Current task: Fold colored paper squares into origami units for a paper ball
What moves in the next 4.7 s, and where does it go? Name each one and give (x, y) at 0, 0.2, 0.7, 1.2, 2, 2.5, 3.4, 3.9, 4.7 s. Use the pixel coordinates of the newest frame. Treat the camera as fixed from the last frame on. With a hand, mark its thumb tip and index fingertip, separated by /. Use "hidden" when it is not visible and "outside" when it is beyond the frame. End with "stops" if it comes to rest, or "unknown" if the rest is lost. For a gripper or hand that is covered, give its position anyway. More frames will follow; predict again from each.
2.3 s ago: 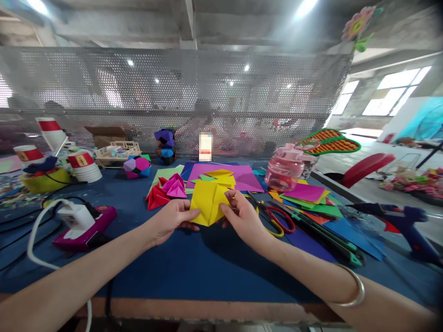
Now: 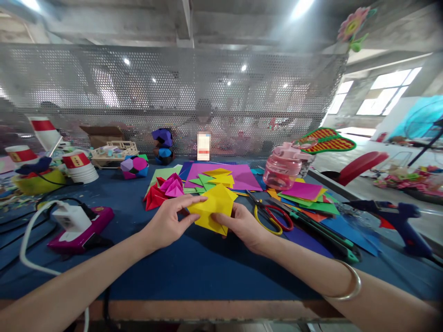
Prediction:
left hand: (201, 213)/(208, 197) (200, 214)/(208, 202) (198, 213)/(209, 206) (199, 217)/(211, 207) (198, 214)/(205, 207) (199, 213)/(207, 204) (197, 210)/(204, 197) (199, 218)/(215, 206) (200, 212)/(201, 214)
right hand: (210, 215)/(209, 213) (209, 215)/(211, 217) (210, 216)/(211, 218) (210, 215)/(210, 217) (215, 216)/(212, 205) (212, 214)/(219, 189) (212, 211)/(212, 215) (212, 218)/(216, 222) (212, 222)/(213, 226)

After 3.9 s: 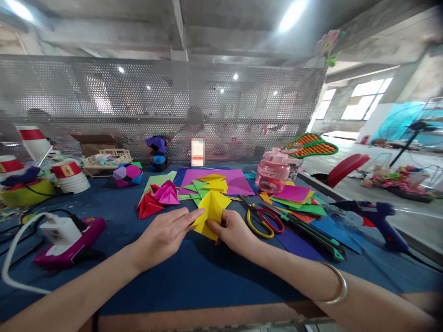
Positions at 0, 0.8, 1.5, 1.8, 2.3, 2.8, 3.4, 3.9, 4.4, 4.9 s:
yellow origami unit: (210, 212) (204, 220) (202, 233) (202, 239) (194, 213) (194, 221) (197, 215) (196, 223) (190, 221) (190, 228)
left hand: (192, 225)/(207, 212) (192, 219)/(194, 221) (193, 222)/(196, 217) (194, 231)/(199, 232) (196, 215)/(197, 216) (202, 229)/(197, 229) (205, 226)/(196, 230) (202, 224)/(198, 224) (199, 221)/(196, 225) (199, 222)/(198, 224)
right hand: (205, 224)/(209, 228) (205, 228)/(207, 233) (203, 234)/(204, 241) (208, 237)/(203, 241) (199, 227)/(197, 228) (205, 231)/(199, 222) (209, 219)/(202, 214) (208, 224)/(200, 222) (204, 233)/(196, 229) (204, 243)/(197, 244)

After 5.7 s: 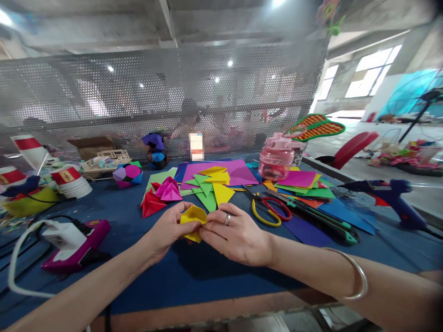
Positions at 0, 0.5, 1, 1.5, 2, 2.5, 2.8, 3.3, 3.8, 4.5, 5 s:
yellow origami unit: (194, 221) (201, 224) (203, 225) (204, 231) (203, 225) (203, 231) (200, 223) (203, 226) (202, 226) (203, 217) (207, 220)
left hand: (204, 223)/(198, 213) (203, 232)/(200, 243) (203, 229)/(197, 235) (201, 230)/(199, 231) (202, 234)/(202, 243) (201, 223)/(189, 220) (201, 221)/(203, 228) (199, 225)/(207, 222) (198, 229)/(204, 234) (198, 219)/(194, 234) (196, 223)/(190, 238)
right hand: (205, 234)/(202, 232) (214, 237)/(211, 242) (215, 227)/(211, 233) (216, 230)/(208, 234) (212, 228)/(207, 225) (210, 226)/(213, 227) (209, 221)/(212, 224) (210, 230)/(195, 214) (208, 231)/(192, 218) (209, 223)/(202, 228) (218, 232)/(213, 236)

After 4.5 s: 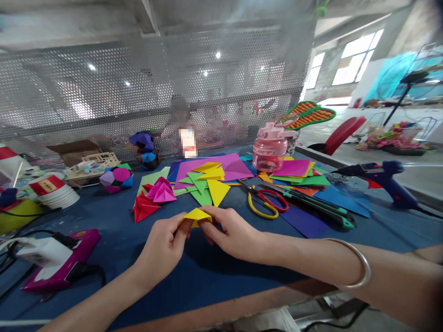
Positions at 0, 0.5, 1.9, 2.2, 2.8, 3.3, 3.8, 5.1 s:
yellow origami unit: (197, 217) (202, 220) (178, 199) (174, 197) (175, 198) (175, 199) (171, 196) (169, 197)
folded yellow paper: (217, 191) (217, 191) (217, 191) (217, 191) (217, 191) (214, 189) (217, 191) (185, 211)
left hand: (191, 220)/(189, 236) (190, 224)/(185, 241) (167, 206)/(164, 222) (166, 203)/(159, 221) (180, 206)/(175, 212) (175, 209)/(173, 208) (179, 207)/(171, 206) (182, 208)/(188, 195)
right hand: (203, 223)/(197, 229) (214, 231)/(208, 236) (211, 207)/(203, 198) (210, 210)/(202, 202) (211, 212)/(200, 204) (216, 198)/(208, 196) (217, 188)/(229, 183) (201, 229)/(193, 222)

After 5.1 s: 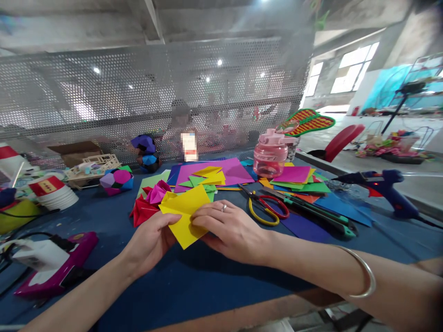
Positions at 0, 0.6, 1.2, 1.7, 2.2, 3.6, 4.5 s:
folded yellow paper: (186, 216) (188, 238) (198, 262) (201, 258) (206, 252) (200, 227) (185, 222)
red and yellow handled scissors: (263, 204) (263, 204) (263, 204) (263, 204) (263, 204) (263, 204) (249, 192)
left hand: (182, 213)/(189, 199) (195, 218)/(198, 213) (199, 243)/(205, 221) (195, 225)/(202, 227) (206, 265)/(213, 263) (200, 229)/(208, 228) (185, 207)/(192, 206)
right hand: (202, 235)/(194, 227) (206, 243)/(195, 237) (209, 272)/(214, 272) (219, 263)/(218, 271) (218, 267)/(219, 269) (211, 226)/(214, 228) (256, 198)/(240, 182)

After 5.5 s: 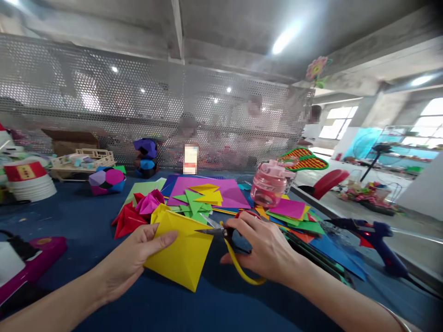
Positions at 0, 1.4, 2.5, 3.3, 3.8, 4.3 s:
folded yellow paper: (180, 249) (180, 254) (183, 263) (186, 270) (188, 273) (189, 277)
red and yellow handled scissors: (234, 242) (237, 245) (236, 250) (234, 253) (236, 255) (236, 258)
left hand: (182, 231)/(188, 227) (182, 235)/(187, 234) (186, 241)/(194, 239) (189, 247)/(198, 246) (190, 249)/(199, 249) (192, 251)/(201, 250)
right hand: (222, 261)/(227, 227) (226, 265)/(230, 237) (222, 273)/(230, 241) (217, 269)/(229, 246) (222, 263)/(232, 253) (220, 272)/(231, 255)

